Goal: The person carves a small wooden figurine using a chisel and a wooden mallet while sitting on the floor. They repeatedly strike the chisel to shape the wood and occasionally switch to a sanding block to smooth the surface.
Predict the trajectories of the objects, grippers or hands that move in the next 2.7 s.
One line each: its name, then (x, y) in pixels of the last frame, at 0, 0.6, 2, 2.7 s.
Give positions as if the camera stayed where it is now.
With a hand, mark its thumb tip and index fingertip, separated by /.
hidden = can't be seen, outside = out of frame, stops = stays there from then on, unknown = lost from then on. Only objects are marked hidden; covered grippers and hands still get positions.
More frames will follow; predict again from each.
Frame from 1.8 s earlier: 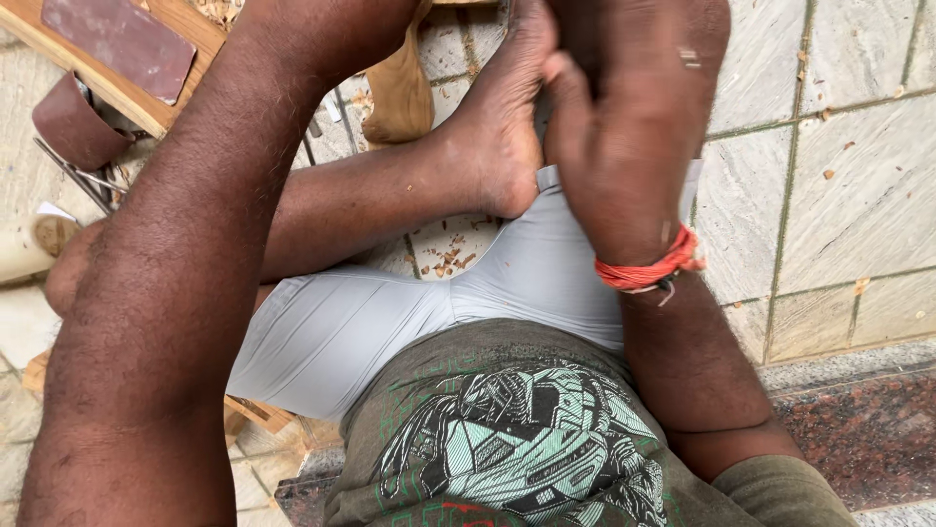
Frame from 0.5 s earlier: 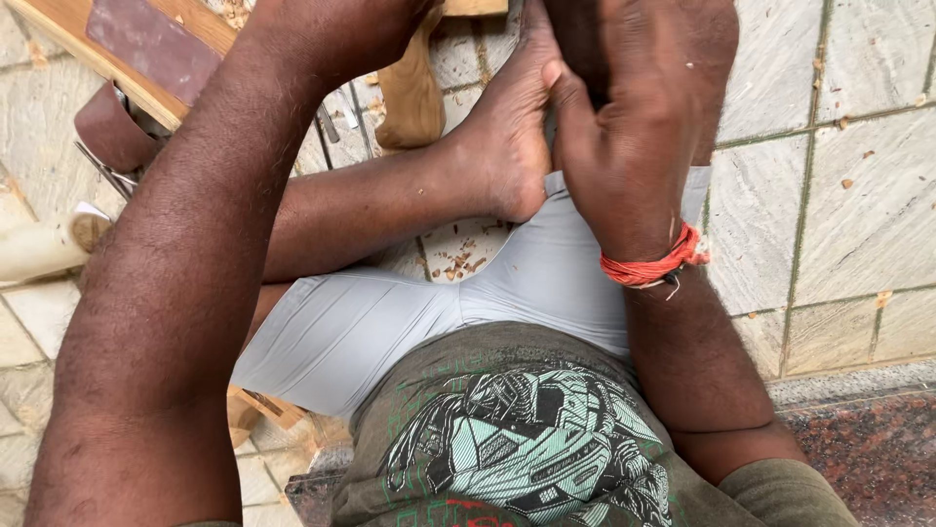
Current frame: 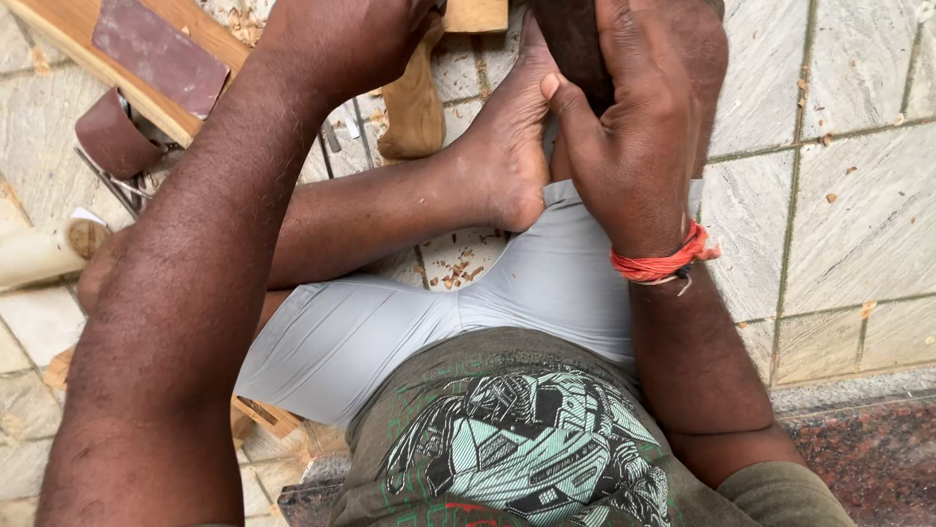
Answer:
dark flat wooden mallet: (573, 41) (613, 51) outside (620, 21)
left hand: (558, 13)/(609, 59) (539, 27)/(603, 56) (586, 159)/(520, 8) (599, 137)/(545, 4)
right hand: (557, 91)/outside (571, 102)/outside (606, 1)/outside (581, 53)/outside

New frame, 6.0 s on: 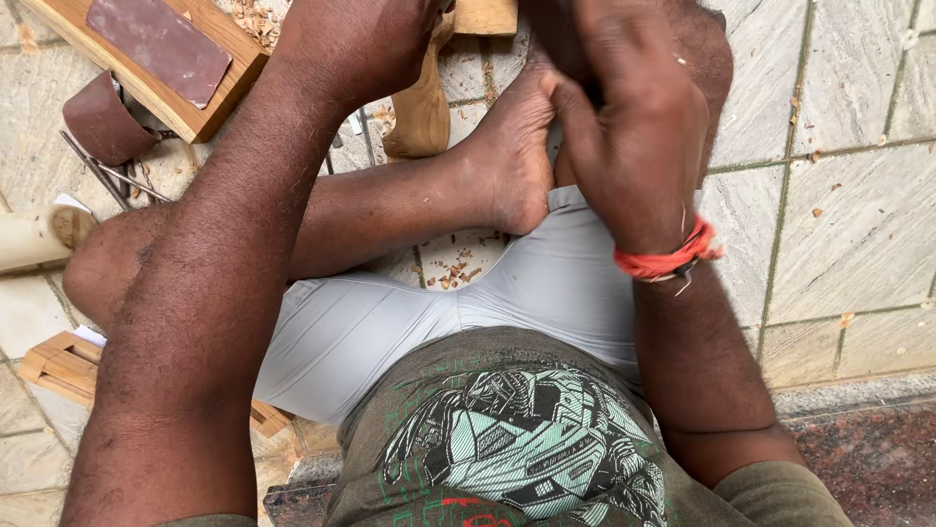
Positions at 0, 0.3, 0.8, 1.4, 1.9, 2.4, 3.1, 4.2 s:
dark flat wooden mallet: (563, 37) (566, 36) (588, 29) (657, 57) (711, 36) (736, 44) (737, 45) (742, 11)
wide flat steel chisel: hidden hidden hidden (377, 96) outside (280, 42) (278, 74) hidden
right hand: (561, 88)/outside (551, 81)/outside (578, 70)/(600, 0) (640, 146)/(697, 41) (655, 121)/(681, 114) (667, 116)/(698, 107) (670, 117)/(692, 108) (664, 105)/(691, 100)

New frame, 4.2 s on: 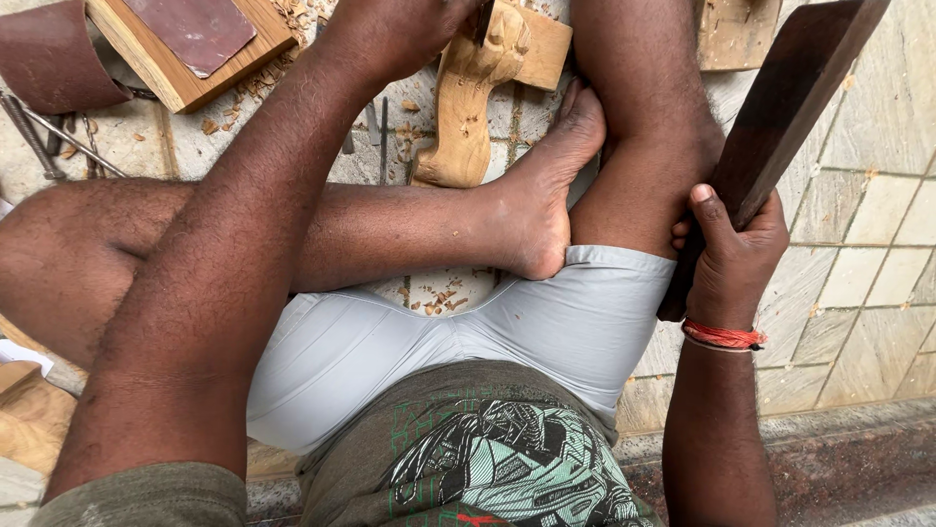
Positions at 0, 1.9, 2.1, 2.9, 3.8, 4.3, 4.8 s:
dark flat wooden mallet: (775, 132) (616, 57) (626, 57) (624, 74) (622, 79) (645, 76) (720, 121)
right hand: (699, 187)/(717, 187) (645, 121)/(694, 28) (630, 123)/(690, 54) (608, 139)/(682, 68) (617, 145)/(681, 46) (630, 143)/(686, 33) (684, 204)/(757, 108)

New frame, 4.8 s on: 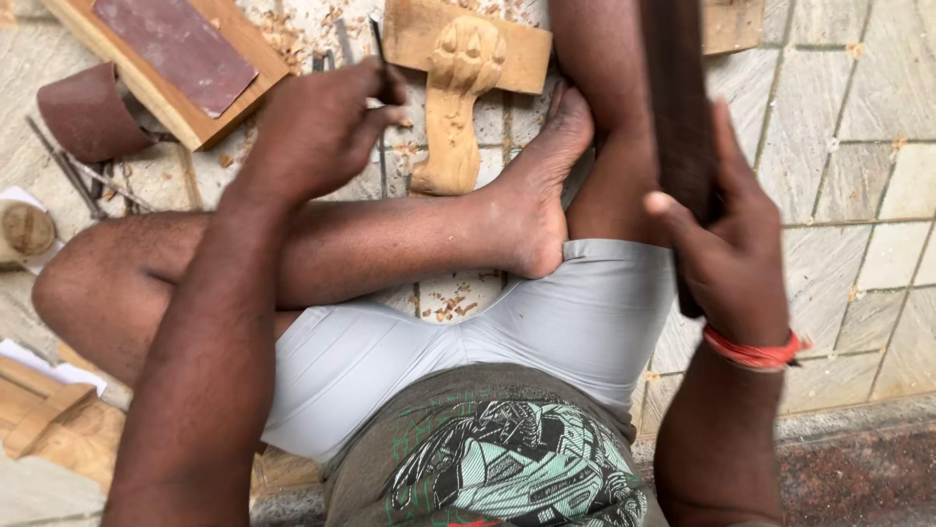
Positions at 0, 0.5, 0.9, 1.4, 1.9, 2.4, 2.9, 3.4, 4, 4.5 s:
dark flat wooden mallet: (679, 110) (745, 155) (746, 157) (743, 152) (754, 134) (656, 118) (516, 66) (649, 118) (688, 134) (591, 116)
thin dark steel chisel: (380, 59) hidden hidden hidden (271, 144) stops
narrow steel chisel: (331, 62) (331, 62) (338, 112) (353, 50) (449, 11) (458, 17) (427, 5) outside (472, 22) (496, 30)
left hand: (400, 113)/(397, 101) (271, 147)/(249, 150) (355, 132)/(322, 132) (367, 78)/(327, 14) (457, 31)/outside (462, 47)/(455, 25) (457, 58)/(455, 27) (432, 15)/outside (468, 39)/(474, 15) (474, 49)/(483, 27)
right hand: (650, 195)/(715, 94) (686, 202)/(708, 190) (687, 201)/(707, 189) (687, 199)/(704, 192) (691, 193)/(710, 179) (622, 203)/(699, 141) (536, 162)/(591, 89) (624, 183)/(684, 109) (644, 196)/(712, 128) (558, 199)/(634, 136)

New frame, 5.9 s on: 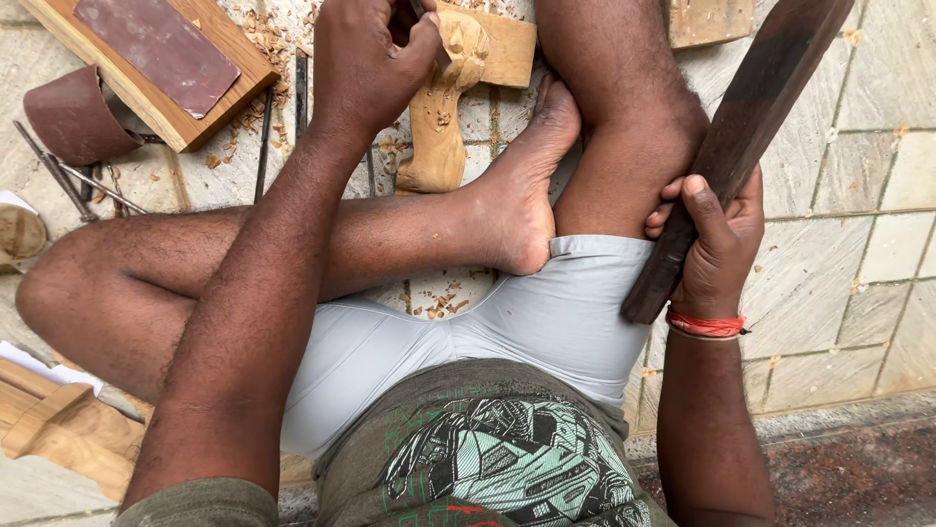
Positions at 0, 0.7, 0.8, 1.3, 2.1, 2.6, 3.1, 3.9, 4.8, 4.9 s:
dark flat wooden mallet: (746, 139) (754, 134) (752, 137) (751, 136) (739, 144) (729, 199) (726, 171) stops
carved wooden figurine: (439, 105) (439, 105) (439, 105) (439, 105) (439, 105) (439, 105) (439, 105) (448, 86) stops
wide flat steel chisel: (301, 100) (301, 100) (301, 100) (301, 100) (301, 100) (311, 97) (350, 72) (437, 14) stops
narrow steel chisel: (427, 26) (443, 94) (446, 104) (353, 47) (348, 150) stops
left hand: (414, 14)/(418, 18) (449, 43)/(453, 52) (462, 75)/(466, 79) (364, 101)/(371, 74) (306, 119)/(293, 113) (316, 126)/(304, 125) (383, 118)/(393, 115) (491, 92)/(412, 31) (483, 73)/(420, 31) (481, 69)/(418, 32)
right hand: (694, 175)/(711, 149) (710, 168)/(725, 145) (710, 167)/(724, 145) (716, 168)/(723, 151) (713, 172)/(718, 156) (715, 219)/(711, 213) (713, 197)/(770, 170) (494, 110)/(489, 67) (493, 114)/(484, 66) (487, 104)/(483, 59)

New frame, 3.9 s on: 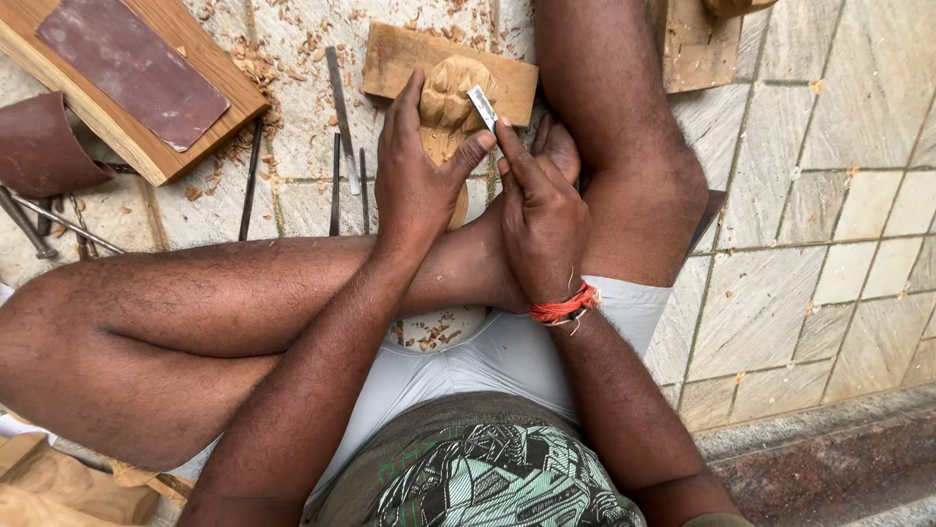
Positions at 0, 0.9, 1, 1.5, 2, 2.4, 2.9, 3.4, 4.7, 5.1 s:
wide flat steel chisel: (486, 113) (491, 111) (492, 112) (490, 116) (488, 93) (481, 122) (470, 112) (476, 103) (483, 111) (497, 121)
left hand: (495, 143)/(412, 73) (489, 125)/(421, 74) (487, 120)/(419, 74) (494, 130)/(422, 72) (476, 113)/(419, 89) (492, 138)/(417, 81) (489, 133)/(418, 77) (491, 131)/(420, 81) (487, 128)/(417, 91) (490, 133)/(414, 84)
right hand: (501, 166)/(500, 125) (500, 169)/(494, 123) (495, 159)/(494, 116) (504, 165)/(500, 125) (491, 141)/(486, 103) (507, 168)/(501, 131) (502, 160)/(495, 123) (511, 161)/(500, 125) (515, 149)/(499, 117) (493, 148)/(498, 103)

